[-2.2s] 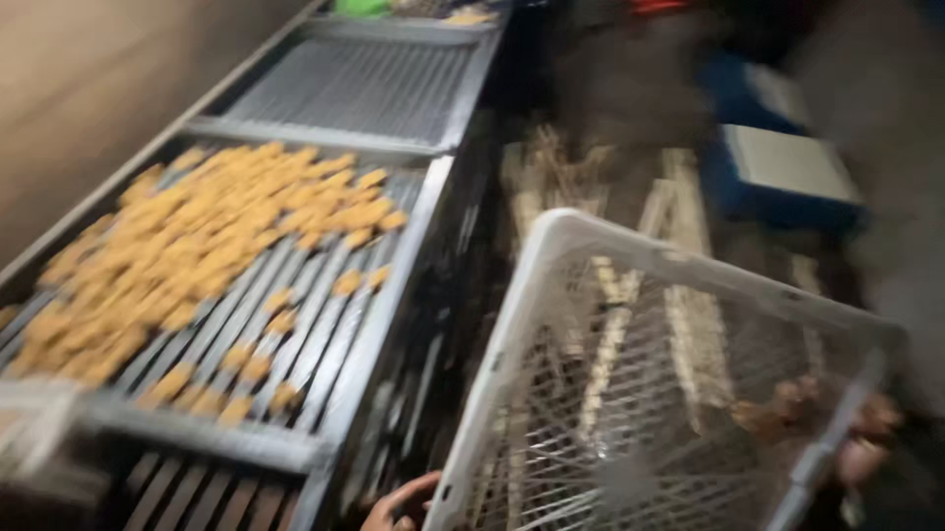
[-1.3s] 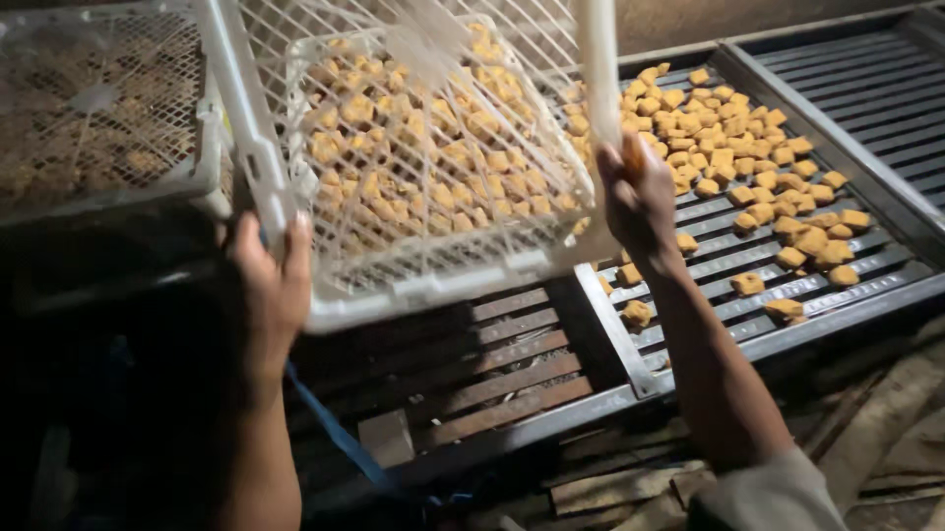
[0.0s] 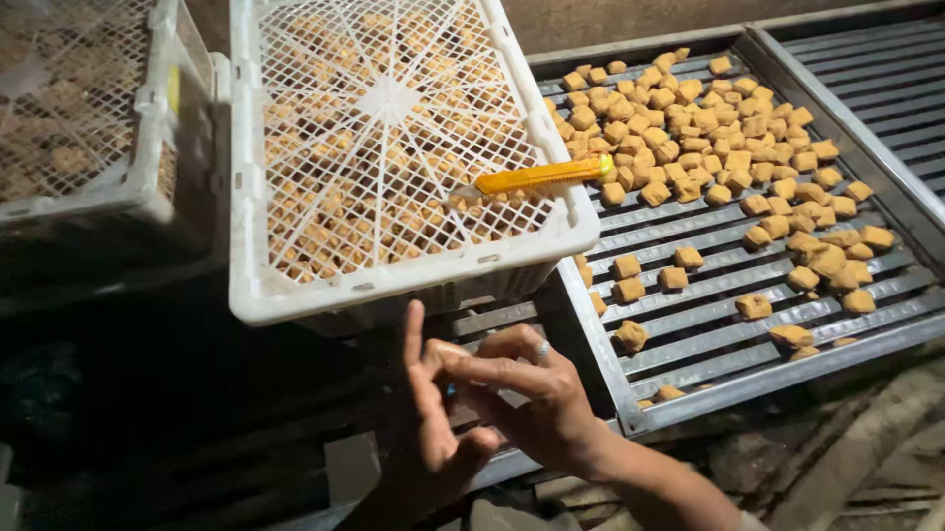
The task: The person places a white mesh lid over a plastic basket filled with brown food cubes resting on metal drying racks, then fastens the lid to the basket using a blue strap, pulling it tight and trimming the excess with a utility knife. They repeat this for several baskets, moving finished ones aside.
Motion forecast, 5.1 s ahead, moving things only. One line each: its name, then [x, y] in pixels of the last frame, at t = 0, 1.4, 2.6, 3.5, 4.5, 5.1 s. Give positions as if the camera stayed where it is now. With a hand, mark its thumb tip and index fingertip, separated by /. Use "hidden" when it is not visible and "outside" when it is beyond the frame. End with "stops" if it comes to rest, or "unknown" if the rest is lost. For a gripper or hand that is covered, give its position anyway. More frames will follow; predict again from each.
blue plastic strap: hidden [570, 381] [543, 412] [515, 402] [515, 428] [526, 410]
left hand: [479, 446]/[408, 312] [491, 272]/[510, 273] [478, 281]/[483, 263] [485, 296]/[476, 280] [460, 292]/[486, 271] [476, 283]/[477, 266]
right hand: [470, 402]/[457, 366] [577, 275]/[531, 222] [499, 286]/[501, 272] [499, 296]/[492, 294] [481, 283]/[468, 269] [493, 276]/[501, 259]

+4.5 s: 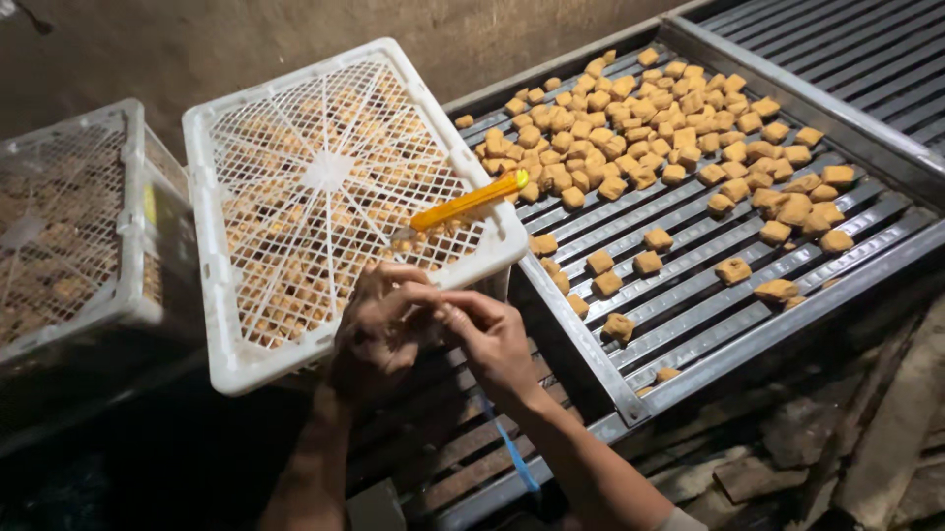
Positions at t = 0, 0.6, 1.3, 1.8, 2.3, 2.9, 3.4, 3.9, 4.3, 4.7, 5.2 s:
white mesh lid: [328, 171] [328, 171] [328, 171] [328, 171] [328, 171] [328, 171] [328, 171] [328, 171] [328, 171] [328, 171] [400, 167]
white plastic basket of food cubes: [347, 214] [347, 214] [347, 214] [347, 214] [347, 214] [347, 214] [347, 214] [347, 214] [347, 214] [360, 222] [420, 213]
orange utility knife: [465, 204] [465, 204] [465, 204] [465, 204] [465, 204] [465, 204] [485, 251] [486, 302] [523, 334] [471, 293] [644, 197]
blue plastic strap: [505, 440] [512, 420] [494, 402] [493, 394] [491, 396] [514, 432] [533, 432] [521, 442] [362, 455] [286, 428] [408, 395]
left hand: [424, 322]/[440, 297] [438, 310]/[435, 294] [448, 318]/[440, 299] [450, 313]/[431, 306] [447, 312]/[460, 309] [447, 296]/[463, 302] [467, 308]/[480, 303] [460, 332]/[466, 338] [307, 354]/[312, 347] [235, 199]/[243, 224] [362, 273]/[363, 282]
right hand: [446, 309]/[433, 299] [457, 300]/[459, 283] [466, 298]/[460, 303] [479, 360]/[471, 373] [514, 431]/[515, 448] [490, 348]/[510, 335] [557, 263]/[509, 229] [540, 312]/[494, 283] [507, 351]/[502, 326] [445, 292]/[440, 312] [618, 197]/[611, 208]

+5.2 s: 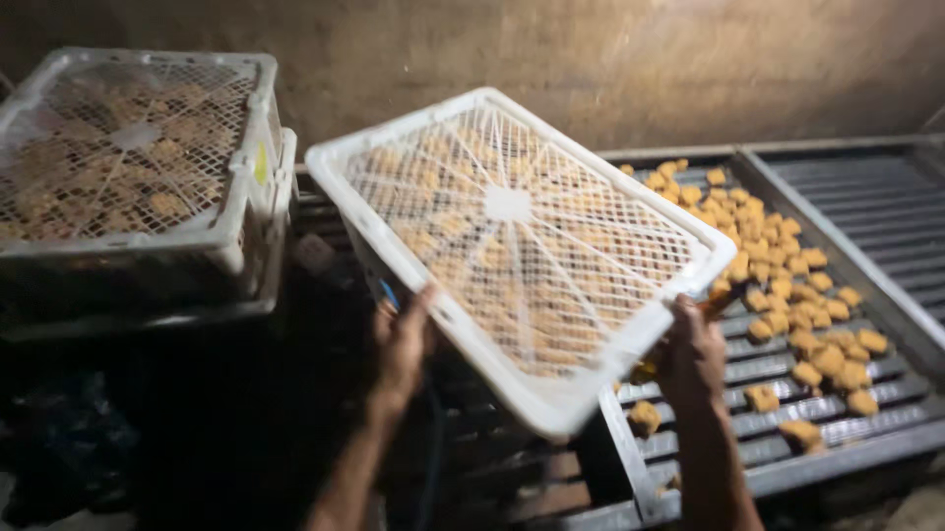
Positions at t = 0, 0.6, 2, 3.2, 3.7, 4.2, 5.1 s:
white mesh lid: [508, 205] [481, 199] stops
white plastic basket of food cubes: [505, 251] [477, 239] stops
orange utility knife: [712, 307] [670, 176] [597, 230] stops
blue plastic strap: [433, 420] [476, 448] [658, 417] [593, 441] [588, 444] [574, 437] [540, 456]
left hand: [430, 287]/[426, 295] [515, 314]/[527, 328] [536, 288]/[559, 301] [548, 327]/[552, 311] [535, 311]/[545, 294] [546, 314]/[550, 297] [539, 284]/[535, 284]
right hand: [685, 299]/[674, 307] [635, 198]/[664, 179] [626, 282]/[607, 247] [560, 315]/[549, 301] [553, 306]/[558, 296] [566, 303]/[554, 302] [539, 324]/[530, 317]

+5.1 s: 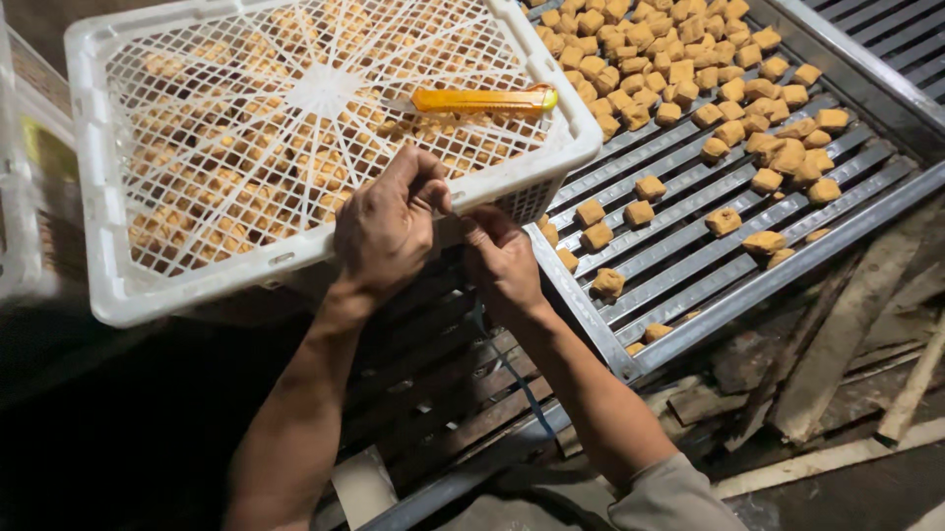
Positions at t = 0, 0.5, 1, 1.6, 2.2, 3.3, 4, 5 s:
orange utility knife: [478, 100] [478, 100] [478, 100] [478, 100] [478, 100] [478, 100] [472, 89] [504, 225]
blue plastic strap: [502, 361] [536, 360] [536, 337] [545, 347] [538, 364] [493, 314] [530, 342] [509, 341]
left hand: [441, 183]/[437, 184] [439, 202]/[435, 190] [449, 207]/[444, 193] [445, 203]/[447, 188] [454, 214]/[444, 202] [444, 200]/[466, 194] [453, 185]/[471, 178] [450, 247]/[461, 259]
right hand: [466, 222]/[455, 216] [447, 216]/[437, 199] [470, 199]/[477, 181] [468, 209]/[465, 198] [474, 225]/[467, 222] [507, 427]/[522, 428] [475, 108]/[470, 67] [531, 231]/[517, 204]

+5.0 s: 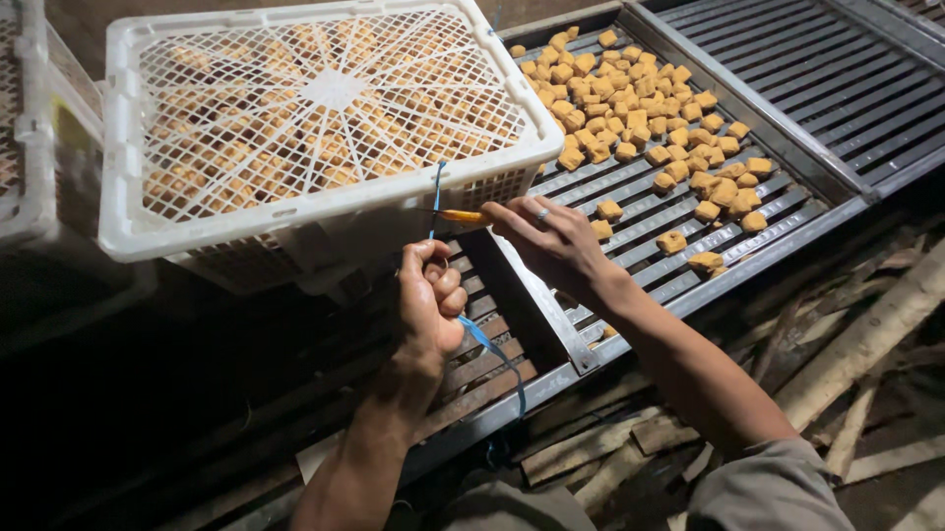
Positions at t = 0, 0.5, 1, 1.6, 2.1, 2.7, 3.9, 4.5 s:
white mesh lid: [334, 89] [334, 89] [332, 96] [367, 87] [305, 98] stops
white plastic basket of food cubes: [340, 148] [340, 148] [338, 150] [361, 138] [321, 153] stops
orange utility knife: [475, 218] [471, 222] [448, 251] [520, 97] [428, 118] [450, 127] stops
blue plastic strap: [475, 333] [478, 346] [239, 392] [383, 334] [456, 340] [465, 321] [550, 306] [527, 305]
left hand: [426, 244]/[435, 255] [434, 254]/[443, 267] [132, 134]/[95, 152] [343, 267]/[345, 263] [453, 247]/[454, 235] [493, 331]/[495, 270] [431, 228]/[468, 230] [443, 244]/[453, 239]
right hand: [499, 228]/[488, 202] [497, 236]/[479, 213] [434, 262]/[435, 252] [497, 115]/[495, 131] [462, 116]/[448, 69] [473, 321]/[473, 301] [495, 206]/[486, 197] [480, 208]/[464, 196]

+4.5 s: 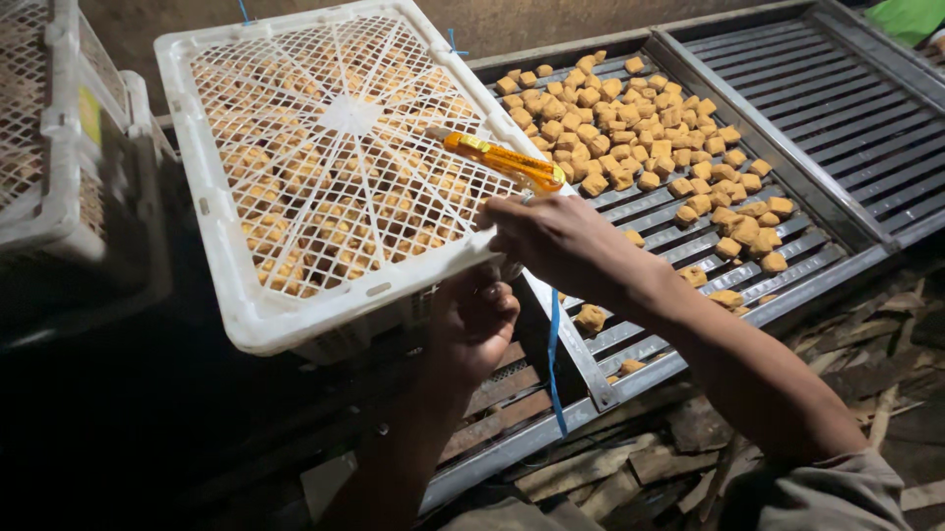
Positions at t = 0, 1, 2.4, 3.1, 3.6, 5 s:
blue plastic strap: [554, 339] [541, 388] [499, 383] [504, 403] [505, 386] [499, 378]
left hand: [470, 269]/[481, 264] [492, 281]/[495, 237] [466, 251]/[460, 248] [455, 283]/[480, 270] [479, 271]/[484, 256] [470, 276]/[473, 261]
right hand: [512, 236]/[496, 223] [502, 281]/[495, 266] [486, 290]/[482, 288] [487, 295]/[475, 290] [476, 275]/[476, 262] [484, 269]/[474, 270]

